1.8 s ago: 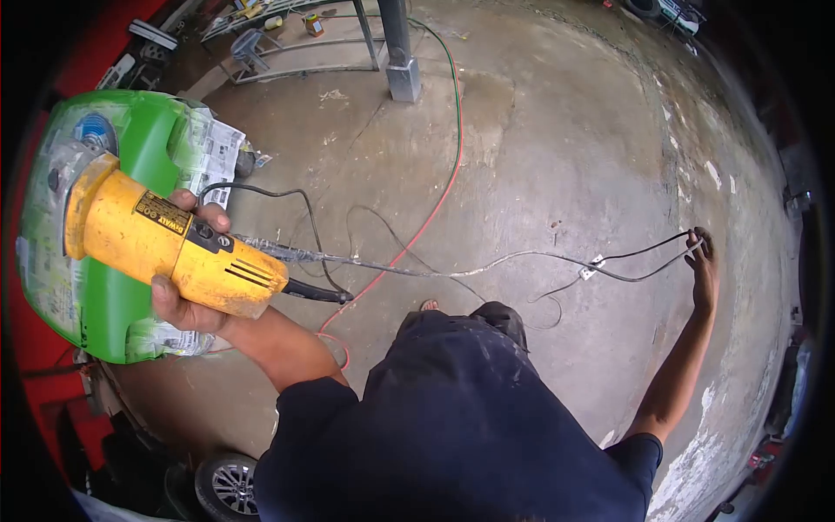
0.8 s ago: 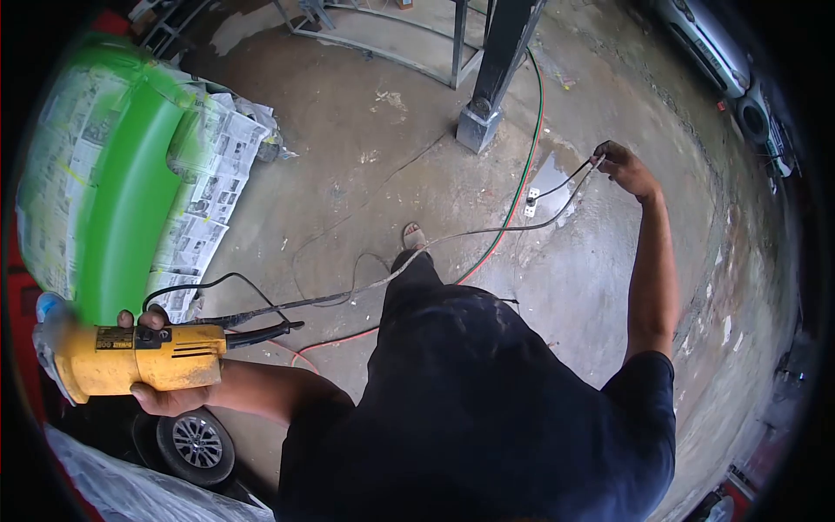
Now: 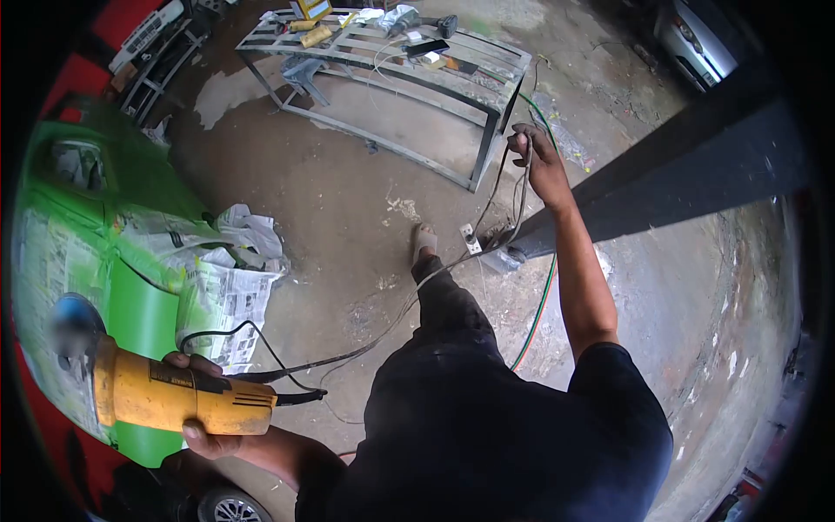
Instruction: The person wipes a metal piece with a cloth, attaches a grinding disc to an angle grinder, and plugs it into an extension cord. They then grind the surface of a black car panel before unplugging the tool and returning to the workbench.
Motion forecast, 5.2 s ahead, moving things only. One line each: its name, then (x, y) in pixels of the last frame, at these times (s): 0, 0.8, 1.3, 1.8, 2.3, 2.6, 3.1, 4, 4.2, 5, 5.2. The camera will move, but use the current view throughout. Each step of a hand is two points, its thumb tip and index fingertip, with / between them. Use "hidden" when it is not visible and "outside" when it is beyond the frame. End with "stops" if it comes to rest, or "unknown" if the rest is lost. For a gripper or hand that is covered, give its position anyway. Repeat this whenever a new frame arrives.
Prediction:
yellow angle grinder: (170, 391) outside outside outside outside (326, 6) (337, 15) (330, 14) stops
black grinder power cord: (522, 209) outside outside outside outside outside outside (366, 4) (362, 12) (356, 18) (357, 18)
white extension cord socket: (471, 240) (427, 48) (372, 23) (367, 31) (366, 25) (367, 33) (376, 48) (376, 48) (368, 43) (376, 64) (379, 67)
left hand: (189, 428)/(150, 358) outside outside outside outside (325, 7)/(328, 2) (331, 20)/(331, 13) (354, 21)/(364, 21) (345, 27)/(345, 29) (355, 33)/(356, 37) (345, 27)/(348, 29)
right hand: (516, 139)/(513, 130) outside outside outside outside outside outside outside (348, 3)/(358, 2) (359, 38)/(376, 31) (363, 41)/(380, 36)

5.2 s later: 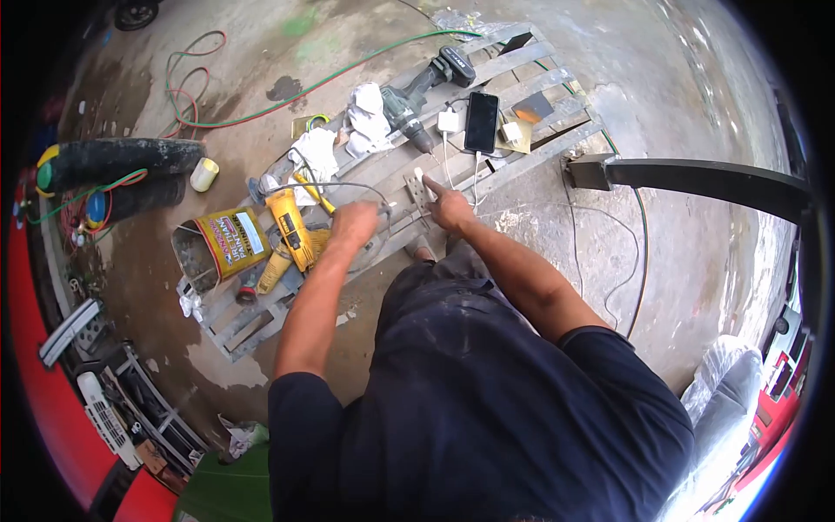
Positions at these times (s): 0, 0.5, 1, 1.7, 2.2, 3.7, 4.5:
black grinder power cord: (333, 184) (329, 167) stops
white extension cord socket: (420, 191) (424, 204) (421, 211) (418, 195) (412, 189) (406, 160) (406, 160)
white phone charger with cable: (449, 121) (449, 121) (462, 111) (408, 180) (411, 186) (391, 164) (390, 165)
left hand: (372, 217)/(370, 213) (441, 142)/(431, 132) (469, 119)/(447, 108) (401, 193)/(405, 171) (404, 198)/(407, 177) (391, 184)/(384, 152) (410, 209)/(404, 192)
right hand: (431, 207)/(426, 177) (434, 205)/(432, 190) (438, 212)/(433, 195) (429, 214)/(434, 191) (423, 211)/(425, 189) (450, 240)/(453, 220) (542, 328)/(543, 330)

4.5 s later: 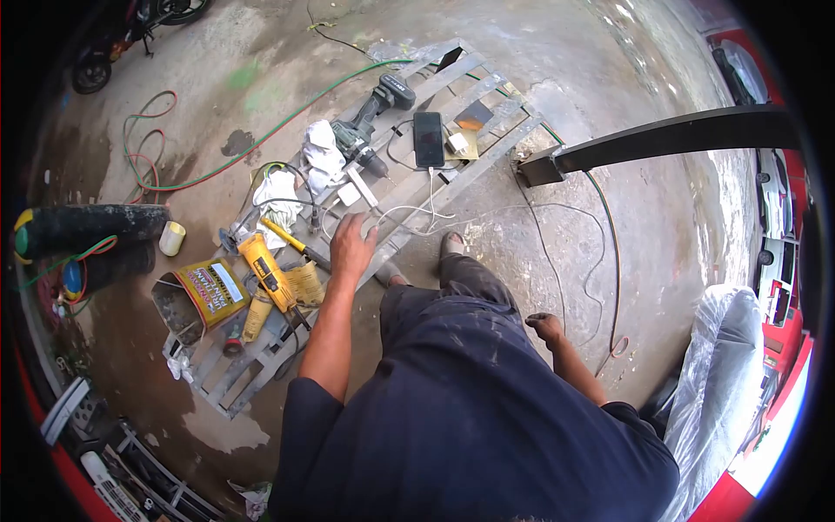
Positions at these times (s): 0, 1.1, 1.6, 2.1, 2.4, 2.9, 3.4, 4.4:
left hand: (374, 228)/(366, 214) (563, 210)/(558, 198) (568, 165)/(563, 157) (564, 163)/(559, 156) (604, 177)/(598, 170) (648, 240)/(645, 232) (668, 246)/(666, 240) (687, 277)/(684, 273)
right hand: (526, 320)/(528, 322) (585, 296)/(583, 309) (609, 281)/(609, 292) (612, 287)/(610, 302) (606, 308)/(601, 321) (608, 322)/(614, 319) (599, 337)/(592, 339) (643, 321)/(640, 321)

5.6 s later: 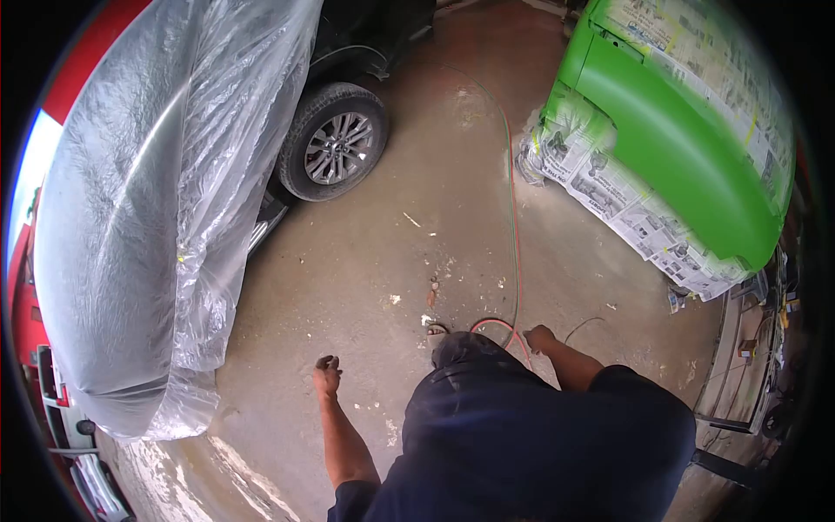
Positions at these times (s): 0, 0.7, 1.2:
left hand: (335, 357)/(332, 356) (295, 198)/(293, 204) (356, 158)/(357, 157)
right hand: (521, 335)/(531, 345) (472, 263)/(479, 276) (485, 163)/(487, 167)

